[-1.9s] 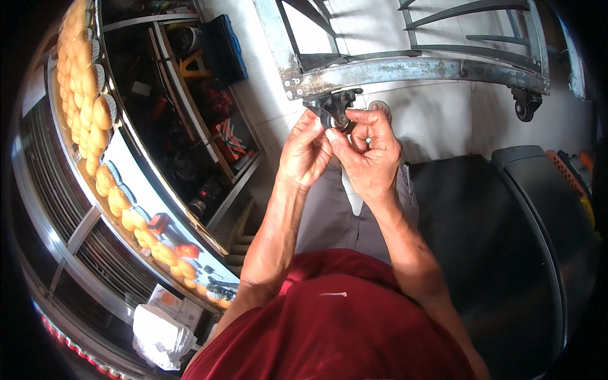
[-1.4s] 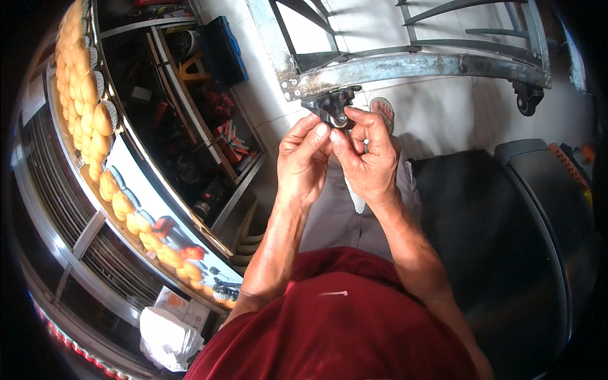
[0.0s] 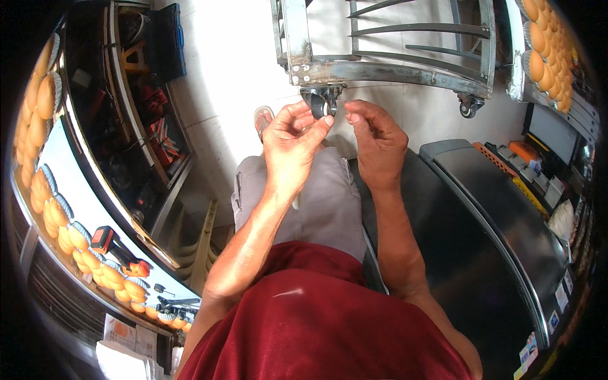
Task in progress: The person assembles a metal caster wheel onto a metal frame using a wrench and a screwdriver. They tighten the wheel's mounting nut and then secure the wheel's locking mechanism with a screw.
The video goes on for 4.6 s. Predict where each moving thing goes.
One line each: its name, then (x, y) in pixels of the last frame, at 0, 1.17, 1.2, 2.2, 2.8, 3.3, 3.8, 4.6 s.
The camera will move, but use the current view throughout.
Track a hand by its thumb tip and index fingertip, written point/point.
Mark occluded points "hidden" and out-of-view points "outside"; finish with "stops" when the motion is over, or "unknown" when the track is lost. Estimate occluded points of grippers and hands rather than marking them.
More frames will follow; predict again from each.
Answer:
small metal nut: (348, 114) (336, 108) (336, 108) (337, 109) (333, 107) (335, 105) (335, 106) hidden
right hand: (353, 117)/(350, 106) (342, 115)/(342, 102) (342, 114)/(342, 102) (340, 109)/(340, 106) (338, 104)/(340, 113) (338, 98)/(340, 124) (338, 106)/(341, 115) (338, 114)/(341, 118)

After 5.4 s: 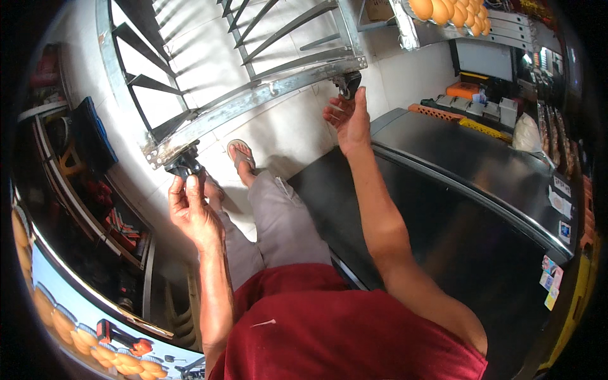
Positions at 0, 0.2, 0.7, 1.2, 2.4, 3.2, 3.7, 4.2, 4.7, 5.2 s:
black ratchet wrench with socket: hidden hidden hidden hidden hidden (193, 369) (191, 362) outside (211, 336) (265, 247)
small silver spanner: hidden hidden hidden hidden hidden (192, 379) (190, 375) (179, 368) (148, 347) (175, 216)
left hand: (191, 180)/(185, 173) (189, 182)/(183, 175) (187, 182)/(179, 174) (204, 175)/(191, 166) (205, 167)/(195, 159) (207, 361)/(205, 363) (191, 370)/(190, 368) (183, 365)/(184, 366) (151, 349)/(142, 334) (183, 211)/(179, 196)
right hand: (361, 90)/(341, 94) (346, 92)/(345, 93) (249, 158)/(245, 141) (208, 162)/(217, 166) (215, 145)/(223, 143) (170, 319)/(170, 313) (187, 364)/(176, 363) outside/(185, 375) (194, 339)/(183, 323) (256, 244)/(235, 229)

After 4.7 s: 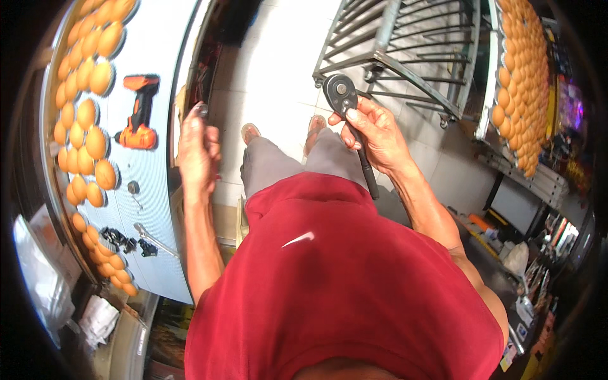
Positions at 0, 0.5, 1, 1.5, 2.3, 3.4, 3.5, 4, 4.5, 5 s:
black ratchet wrench with socket: (353, 125) (394, 134) (393, 99) (393, 91) (398, 96) (385, 113) (398, 96) stops
small silver spanner: (202, 112) (325, 90) (359, 80) (365, 86) (369, 88) hidden hidden (337, 102) (291, 159) (344, 80)
left hand: (197, 119)/(201, 108) (324, 95)/(326, 88) (359, 88)/(357, 78) (370, 93)/(365, 83) (381, 94)/(374, 89) (380, 94)/(372, 92) (380, 93)/(372, 90) (341, 92)/(344, 91) (281, 161)/(279, 156) (341, 93)/(345, 79)
right hand: (349, 112)/(337, 105) (401, 124)/(387, 114) (376, 98)/(382, 92) (378, 88)/(384, 84) (387, 98)/(397, 97) (387, 81)/(385, 92) (380, 89)/(387, 95) (382, 100)/(389, 100) stops

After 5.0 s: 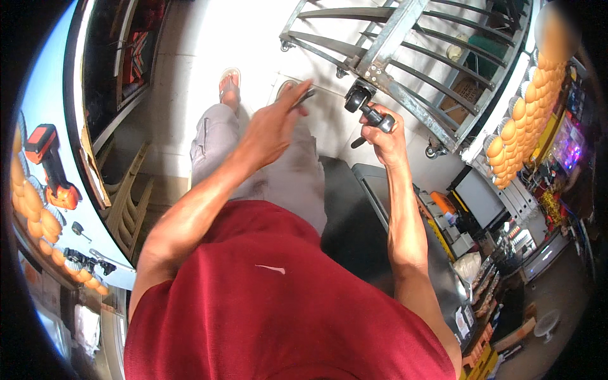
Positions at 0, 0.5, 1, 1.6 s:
small silver spanner: (302, 99) (337, 100) (336, 110) (340, 108)
left hand: (297, 111)/(308, 87) (329, 113)/(339, 91) (356, 121)/(346, 96) (360, 117)/(350, 101)

